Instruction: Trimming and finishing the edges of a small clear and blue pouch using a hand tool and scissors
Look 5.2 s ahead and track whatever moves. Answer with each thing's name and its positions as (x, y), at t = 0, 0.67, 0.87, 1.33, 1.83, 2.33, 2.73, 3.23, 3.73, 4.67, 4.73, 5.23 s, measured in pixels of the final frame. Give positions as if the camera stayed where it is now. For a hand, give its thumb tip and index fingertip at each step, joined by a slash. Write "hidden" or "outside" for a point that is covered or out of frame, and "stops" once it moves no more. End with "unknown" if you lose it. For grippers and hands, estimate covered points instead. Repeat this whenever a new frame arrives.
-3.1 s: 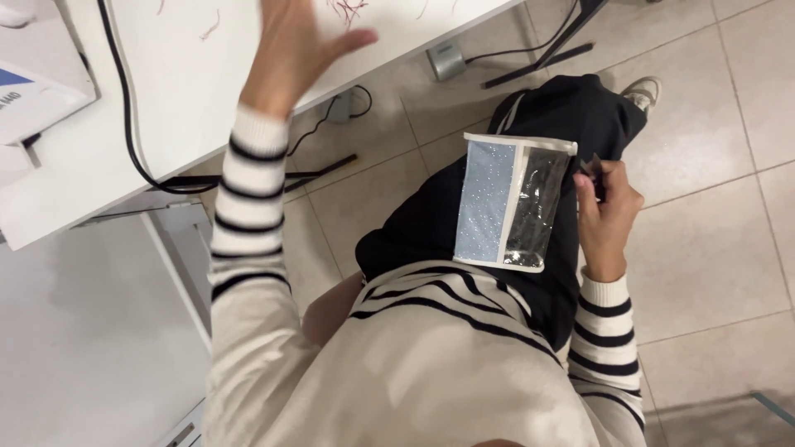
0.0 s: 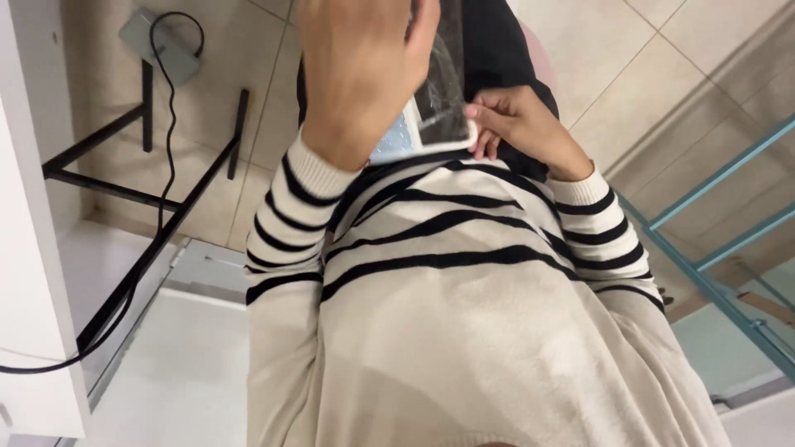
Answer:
finished blue and clear pouch: (425, 93) (434, 7) (435, 18) (442, 21) (437, 37) (350, 59) (339, 149) outside outside hidden hidden hidden
left hand: outside/(392, 25) (342, 80)/(330, 80) (344, 77)/(336, 95) (379, 72)/(349, 20) (373, 58)/(344, 17) (277, 130)/(274, 122) (314, 197)/(267, 159) (406, 159)/(300, 29) (340, 121)/(278, 86) unknown
right hand: (463, 111)/(478, 134) (510, 82)/(516, 82) (506, 86)/(508, 89) (501, 80)/(515, 75) (487, 85)/(521, 50) (471, 24)/(470, 10) (527, 97)/(509, 85) outside outside unknown

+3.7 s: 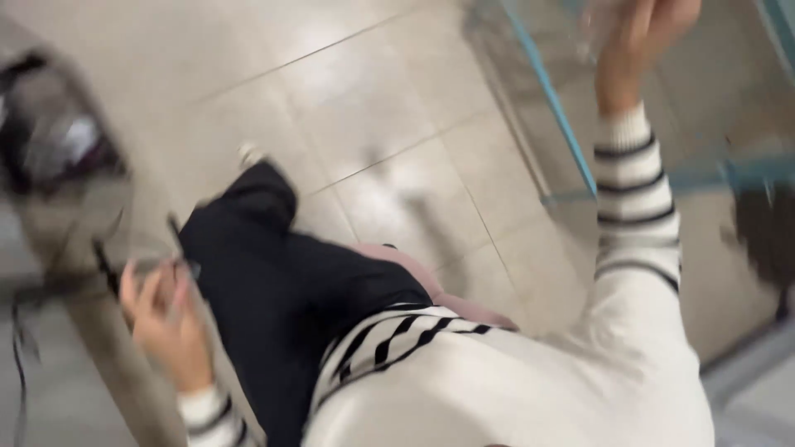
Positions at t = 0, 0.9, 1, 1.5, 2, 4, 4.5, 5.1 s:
finished blue and clear pouch: (196, 83) outside outside outside outside hidden hidden hidden
blue and clear pouch with raw edge: hidden hidden hidden outside outside (254, 222) (238, 224) (241, 213)
dark thread snips: hidden outside outside outside outside hidden hidden (302, 204)
left hand: (190, 284)/(141, 272) outside/(12, 77) outside (25, 234)/(50, 196) outside (253, 262)/(232, 240) (218, 213)/(226, 210) (237, 208)/(242, 199)
right hand: (598, 34)/(590, 47) outside outside outside unknown

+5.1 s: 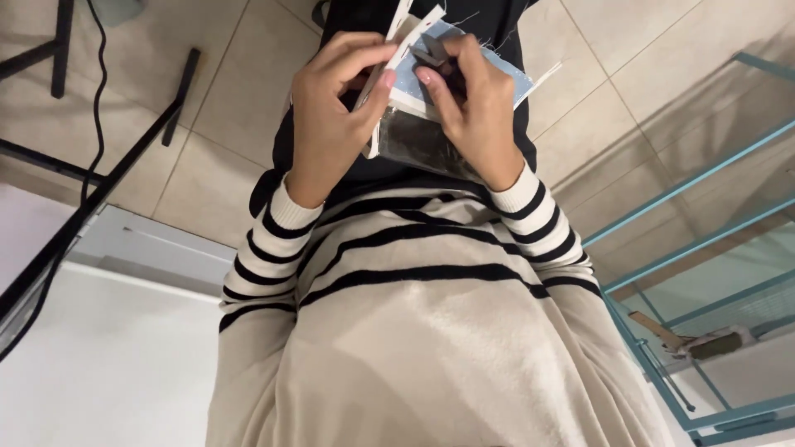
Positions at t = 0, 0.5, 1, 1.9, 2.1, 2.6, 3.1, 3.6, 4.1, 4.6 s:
blue and clear pouch with raw edge: (425, 104) (426, 104) (421, 94) (435, 85) (437, 87) (437, 88) (432, 88) (434, 87) (453, 83) (452, 84)
dark thread snips: (437, 60) (435, 56) (432, 30) (439, 57) (443, 48) (437, 52) (432, 44) (433, 34) (411, 76) (414, 65)
left hand: (397, 67)/(404, 47) (404, 57)/(407, 49) (392, 110)/(384, 107) (392, 58)/(410, 39) (396, 55)/(415, 37) (394, 59)/(411, 35) (379, 78)/(389, 49) (378, 77)/(393, 47) (374, 85)/(392, 51) (378, 86)/(396, 57)
right hand: (420, 66)/(442, 58) (420, 65)/(439, 55) (427, 48)/(433, 39) (424, 67)/(439, 64) (429, 58)/(443, 54) (422, 63)/(436, 60) (423, 57)/(434, 54) (428, 50)/(435, 48) (401, 90)/(413, 81) (406, 81)/(415, 73)

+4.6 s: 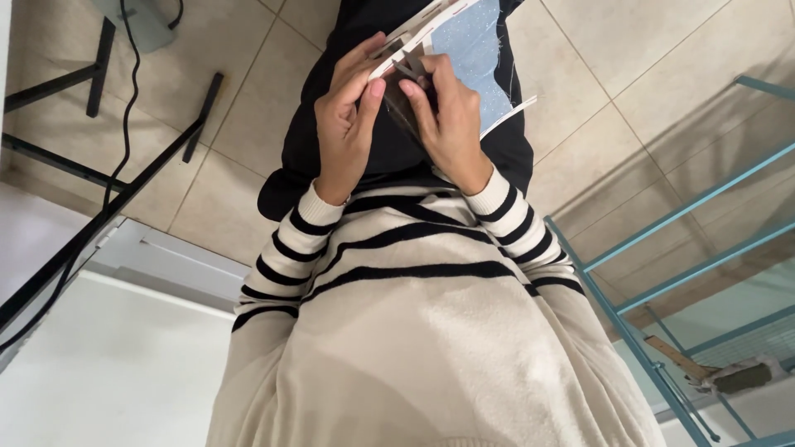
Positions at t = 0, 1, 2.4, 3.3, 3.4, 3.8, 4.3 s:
blue and clear pouch with raw edge: (447, 77) (442, 98) (449, 107) (455, 112) (457, 112) (463, 108) (470, 108)
dark thread snips: (416, 73) (472, 165) (488, 163) (484, 169) (487, 167) (495, 172) (495, 172)
left hand: (380, 82)/(397, 58) (430, 110)/(429, 107) (444, 127)/(452, 121) (445, 141)/(445, 130) (445, 141)/(446, 130) (438, 140)/(451, 137) (438, 142)/(454, 140)
right hand: (407, 82)/(416, 75) (458, 161)/(467, 162) (472, 154)/(466, 178) (463, 158)/(467, 185) (461, 161)/(468, 184) (468, 169)/(483, 191) (469, 171)/(481, 197)

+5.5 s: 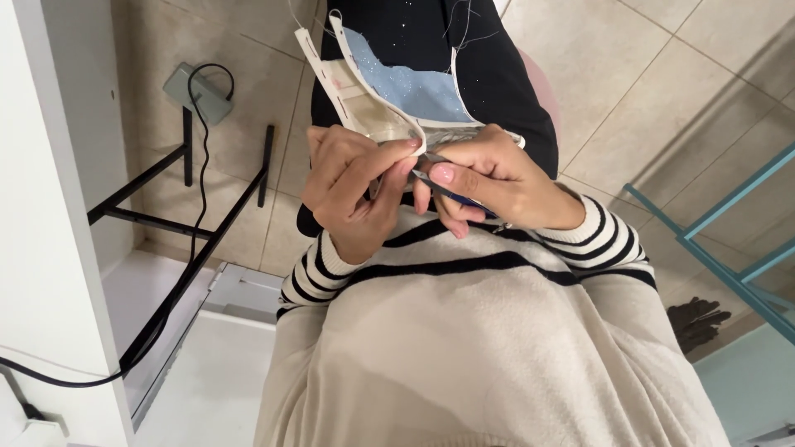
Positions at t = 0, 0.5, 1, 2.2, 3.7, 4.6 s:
blue and clear pouch with raw edge: (410, 114) (413, 118) (414, 118) (406, 110) (423, 118) (434, 120)
dark thread snips: (448, 189) (452, 190) (445, 187) (432, 149) hidden hidden
left hand: (410, 151)/(414, 143) (410, 152)/(415, 146) (407, 154)/(415, 149) (409, 136)/(418, 126) (411, 124)/(424, 105) (424, 131)/(436, 109)
right hand: (432, 171)/(421, 212) (435, 172)/(430, 216) (432, 170)/(449, 215) (442, 142)/(427, 172) (447, 135)/(462, 129) (452, 119)/(451, 128)

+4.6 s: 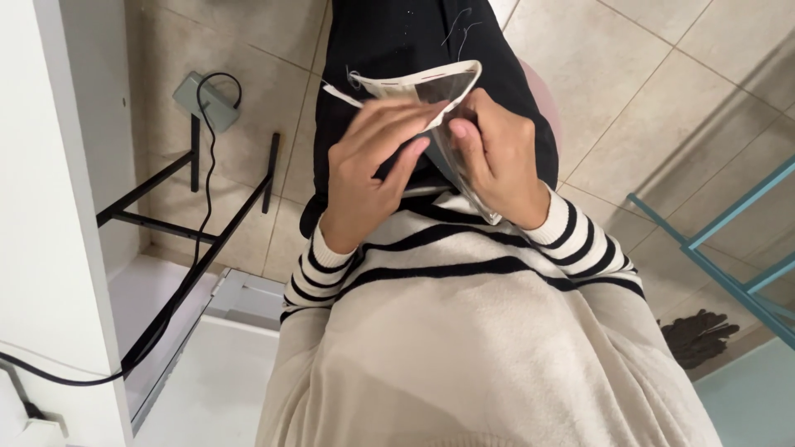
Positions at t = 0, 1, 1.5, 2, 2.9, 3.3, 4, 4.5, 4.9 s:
blue and clear pouch with raw edge: (441, 122) (431, 123) (434, 124) (432, 124) (437, 112) (436, 108) (434, 104) (437, 105) (444, 95)
dark thread snips: hidden (468, 111) (465, 104) (462, 102) (470, 77) (447, 120) (450, 111) (447, 111) (462, 85)
left hand: (431, 132)/(443, 110) (428, 106)/(439, 104) (425, 100)/(437, 108) (423, 94)/(431, 102) (430, 115)/(426, 112) (411, 116)/(418, 81) (414, 111)/(413, 84) (419, 110)/(417, 103) (420, 121)/(423, 111)
right hand: (458, 122)/(457, 131) (462, 116)/(475, 130) (456, 107)/(475, 125) (450, 104)/(475, 119) (465, 85)/(480, 106) (440, 126)/(458, 136) (439, 118)/(457, 128) (436, 116)/(450, 126) (459, 93)/(457, 110)

